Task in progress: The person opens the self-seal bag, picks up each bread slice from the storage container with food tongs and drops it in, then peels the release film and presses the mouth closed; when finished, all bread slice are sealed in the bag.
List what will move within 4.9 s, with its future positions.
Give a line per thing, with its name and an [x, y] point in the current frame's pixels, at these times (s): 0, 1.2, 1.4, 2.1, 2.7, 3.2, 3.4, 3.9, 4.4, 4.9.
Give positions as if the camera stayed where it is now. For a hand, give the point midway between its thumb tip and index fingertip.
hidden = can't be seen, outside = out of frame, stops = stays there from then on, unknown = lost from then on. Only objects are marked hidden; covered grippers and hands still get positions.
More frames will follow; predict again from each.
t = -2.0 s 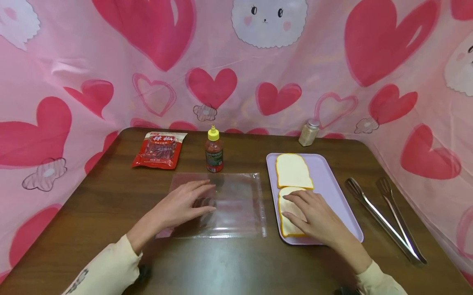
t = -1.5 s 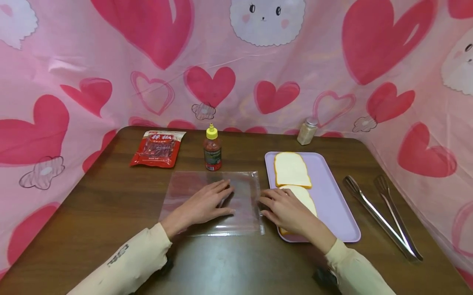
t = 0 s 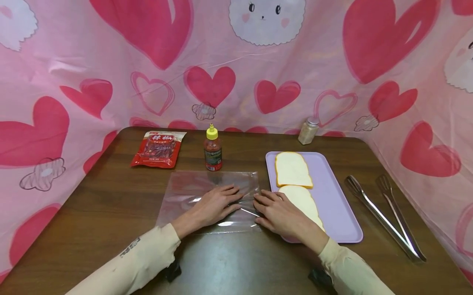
left hand: [242, 203] [233, 193] [232, 194] [231, 194] [230, 193] stops
right hand: [255, 214] [254, 213] [254, 212] [272, 200] [357, 198] [402, 224] [403, 230] [396, 222] [396, 220] [404, 222]

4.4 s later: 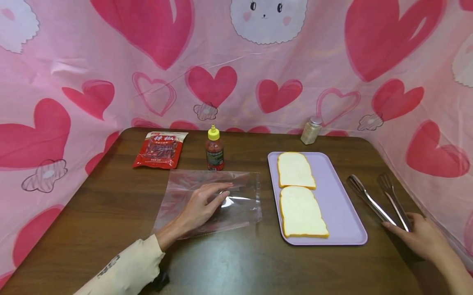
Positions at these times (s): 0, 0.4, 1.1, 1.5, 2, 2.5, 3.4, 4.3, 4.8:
metal food tongs: [389, 214] [398, 215] [407, 212] [405, 213] [398, 223] [390, 234] hidden [366, 227] [359, 226]
right hand: [402, 221] [410, 223] [422, 219] [419, 223] unknown

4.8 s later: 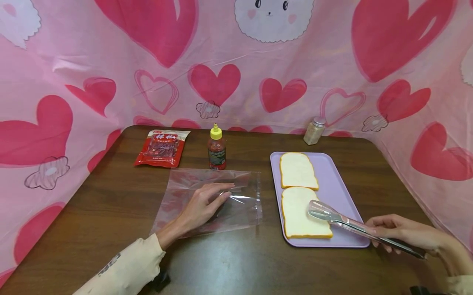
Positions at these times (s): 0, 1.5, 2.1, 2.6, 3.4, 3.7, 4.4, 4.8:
metal food tongs: [364, 229] [366, 228] [366, 226] [364, 224] [349, 218] [342, 216] [339, 213] [338, 208]
slice of white bread: [305, 213] [307, 210] [306, 206] [304, 206] [292, 201] [284, 206] [282, 203] [281, 198]
right hand: [373, 237] [374, 236] [374, 233] [373, 232] [359, 227] [352, 225] [349, 220] [347, 217]

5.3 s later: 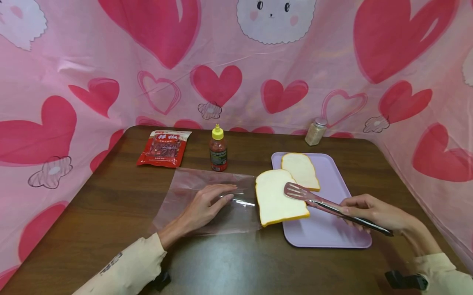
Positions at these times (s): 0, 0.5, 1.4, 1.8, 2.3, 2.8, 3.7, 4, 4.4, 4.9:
metal food tongs: [337, 209] [334, 208] [326, 210] [326, 211] [333, 213] [332, 214] [314, 209] [311, 208] stops
slice of white bread: [280, 197] [278, 196] [269, 203] [270, 205] [276, 209] [275, 220] [263, 228] stops
left hand: [234, 195] [234, 194] [233, 194] [233, 194] [232, 195] [233, 197] [234, 205] [235, 206] stops
right hand: [346, 217] [344, 217] [335, 218] [334, 218] [343, 220] [342, 220] [326, 213] [323, 211] stops

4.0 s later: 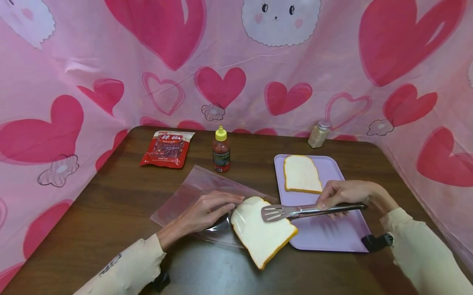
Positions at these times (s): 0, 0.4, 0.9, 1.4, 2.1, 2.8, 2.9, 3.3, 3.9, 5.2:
clear self-seal plastic bag: [211, 206] [210, 207] [211, 208] [210, 208] [204, 204] [202, 204] [201, 202] [198, 199] [196, 200] [195, 204]
metal food tongs: [313, 211] [310, 207] [314, 207] [305, 205] [307, 193] [321, 197] [323, 199] [330, 206] [315, 215] [307, 212]
slice of white bread: [263, 230] [259, 230] [262, 228] [255, 229] [250, 215] [247, 213] [247, 213] [244, 206] [240, 204] [237, 204]
left hand: [237, 207] [238, 209] [236, 210] [237, 212] [231, 203] [227, 196] [227, 196] [225, 194] stops
right hand: [326, 214] [322, 212] [324, 211] [316, 210] [317, 199] [329, 202] [331, 204] [337, 211] [320, 219] [312, 216]

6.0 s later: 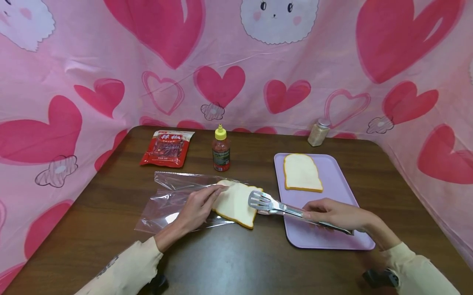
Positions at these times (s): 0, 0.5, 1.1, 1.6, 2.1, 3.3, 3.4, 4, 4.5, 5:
clear self-seal plastic bag: [195, 202] [198, 202] [204, 201] stops
metal food tongs: [300, 213] [300, 212] [298, 209] [294, 208] [288, 207] [282, 203] [283, 203] [288, 200] [306, 195] [335, 189]
slice of white bread: [237, 202] [237, 202] [234, 204] [230, 203] [226, 204] [220, 201] [222, 202] stops
right hand: [307, 221] [306, 220] [304, 217] [300, 214] [292, 214] [286, 209] [287, 210] [295, 207] [315, 204] [344, 196]

